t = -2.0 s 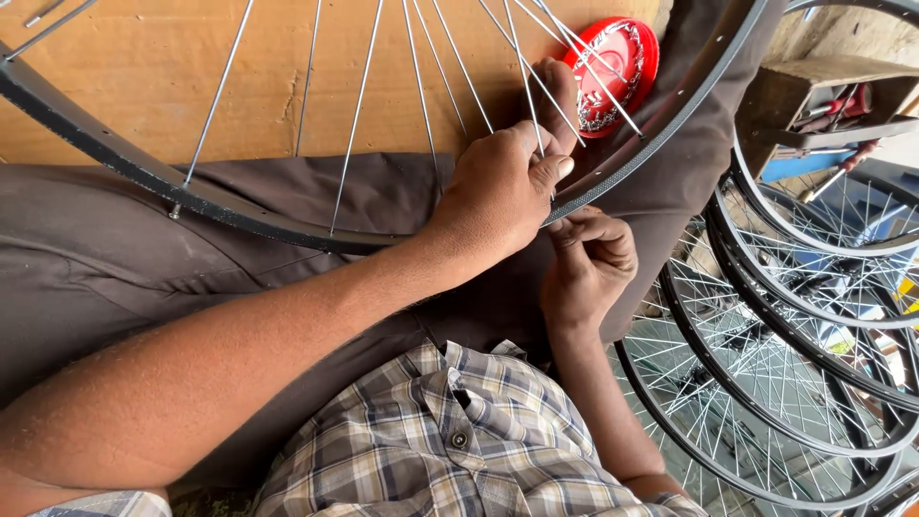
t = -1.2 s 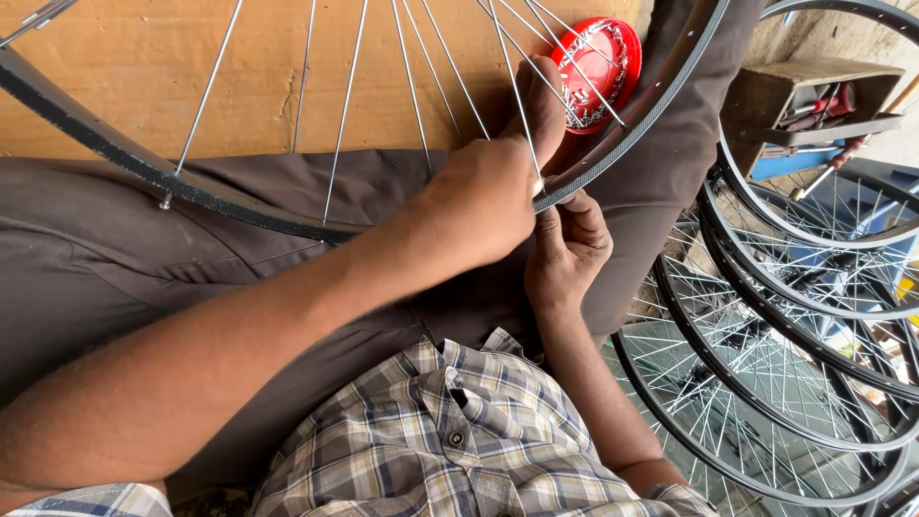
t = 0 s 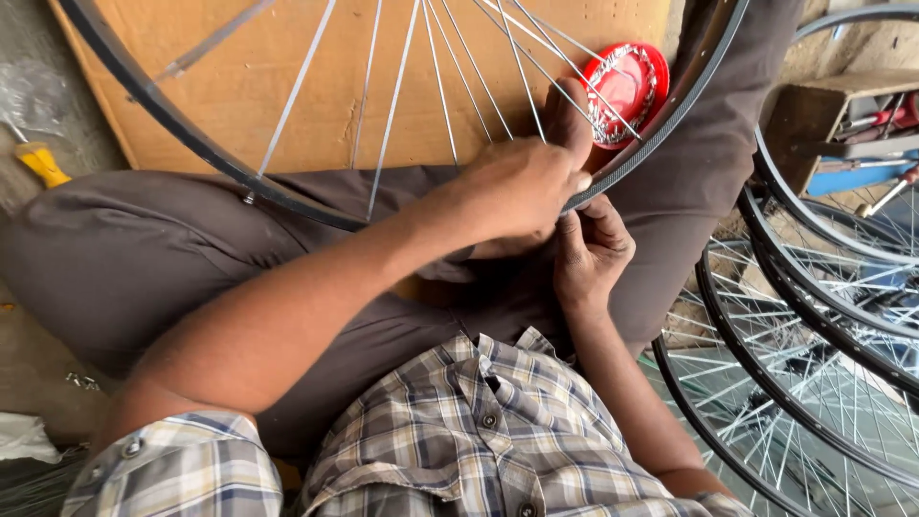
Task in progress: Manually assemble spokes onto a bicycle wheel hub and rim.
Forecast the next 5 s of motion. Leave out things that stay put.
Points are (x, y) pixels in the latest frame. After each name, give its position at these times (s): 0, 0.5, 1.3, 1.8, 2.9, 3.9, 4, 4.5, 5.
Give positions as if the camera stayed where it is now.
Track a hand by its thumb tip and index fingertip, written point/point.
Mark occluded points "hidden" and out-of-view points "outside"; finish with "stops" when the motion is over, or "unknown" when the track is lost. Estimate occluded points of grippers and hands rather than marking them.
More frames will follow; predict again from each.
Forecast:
black bicycle wheel with loose spokes: (409, 72) (398, 51) outside outside (416, 18) outside outside outside outside
left hand: (574, 184)/(569, 119) (574, 183)/(553, 175) (352, 178)/(373, 160) (47, 33)/(88, 2) (130, 67)/(139, 19) (418, 24)/outside (437, 10)/outside outside outside
right hand: (562, 206)/(566, 198) (573, 210)/(577, 205) (496, 191)/(475, 167) (468, 185)/(455, 175) (435, 187)/(412, 165) unknown

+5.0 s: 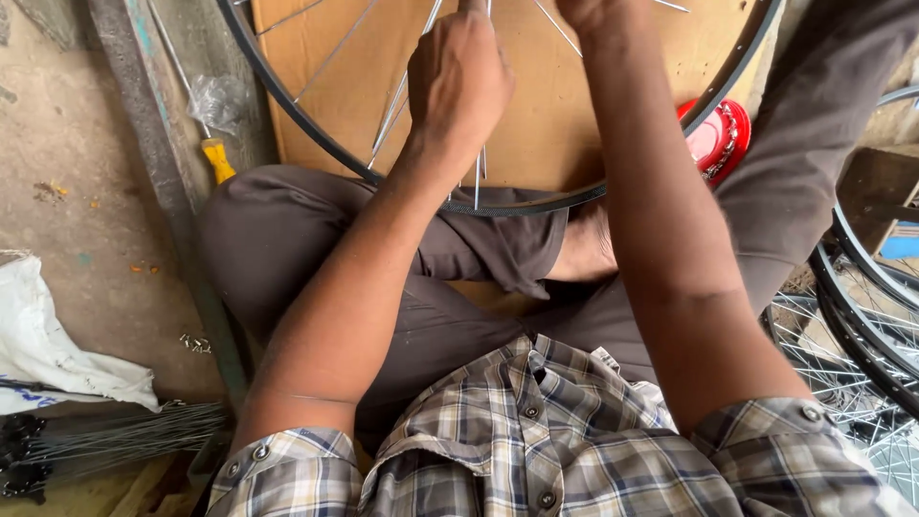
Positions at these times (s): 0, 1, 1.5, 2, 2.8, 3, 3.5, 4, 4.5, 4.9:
black bicycle wheel with loose spokes: (495, 43) (464, 84) (466, 83) (454, 57) (454, 42) (452, 43) (469, 40) (485, 41) (497, 47) (486, 51)
left hand: (493, 36)/(476, 8) (584, 107)/(592, 108) (584, 91)/(590, 103) (591, 90)/(593, 107) (593, 103)/(590, 121) (598, 112)/(595, 128) (612, 126)/(614, 132) (613, 116)/(602, 129) (622, 120)/(599, 147) (611, 117)/(594, 138)
right hand: outside (704, 146)/(711, 130) (689, 128)/(698, 123) (597, 145)/(600, 136) (597, 126)/(615, 130) (603, 139)/(621, 127) (611, 147)/(617, 141) (637, 153)/(645, 137) (677, 108)/(676, 97) (685, 106)/(681, 97)

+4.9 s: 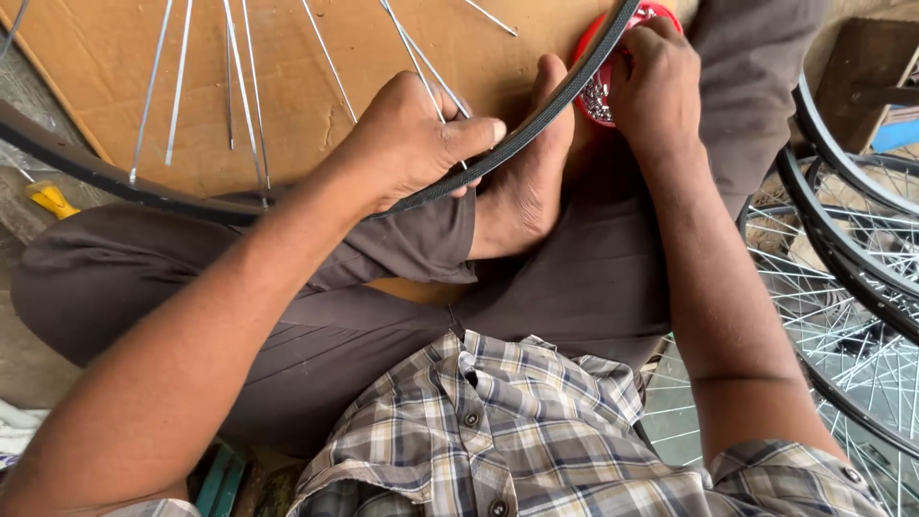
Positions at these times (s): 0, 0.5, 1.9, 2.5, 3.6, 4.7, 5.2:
black bicycle wheel with loose spokes: (294, 72) (276, 77) (233, 3) outside outside outside outside
left hand: (495, 126)/(483, 151) (412, 127)/(417, 127) (461, 104)/(444, 100) (473, 113)/(456, 114) (338, 70)/(330, 82) outside outside
right hand: (623, 51)/(617, 41) (649, 64)/(640, 53) (478, 141)/(484, 131) (481, 146)/(487, 140) (437, 180)/(440, 148) outside unknown

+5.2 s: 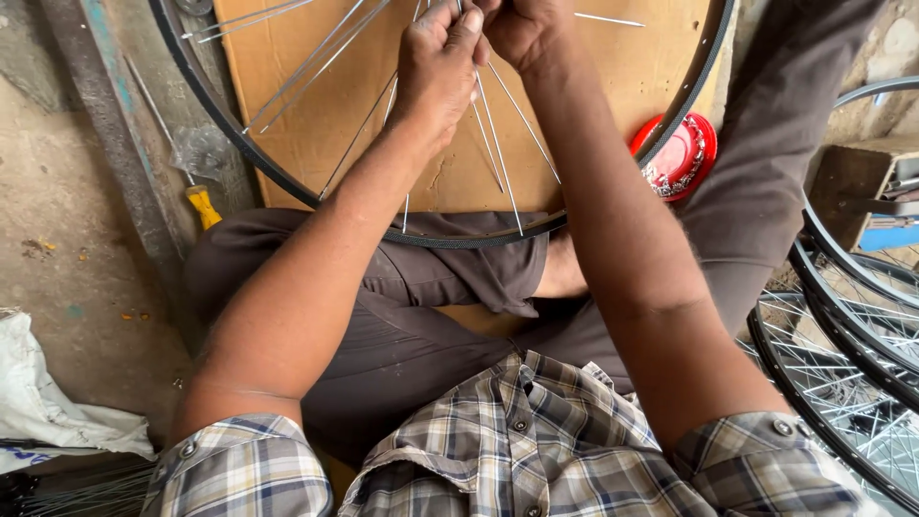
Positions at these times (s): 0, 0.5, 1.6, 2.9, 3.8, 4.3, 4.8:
black bicycle wheel with loose spokes: (445, 50) (448, 77) (432, 112) (417, 9) outside (447, 21) (466, 73)
left hand: (476, 13)/(487, 32) (464, 14)/(478, 39) (547, 132)/(563, 138) (575, 172)/(570, 191) (597, 192)/(587, 204) (570, 185)/(560, 197) (557, 190)/(547, 197)

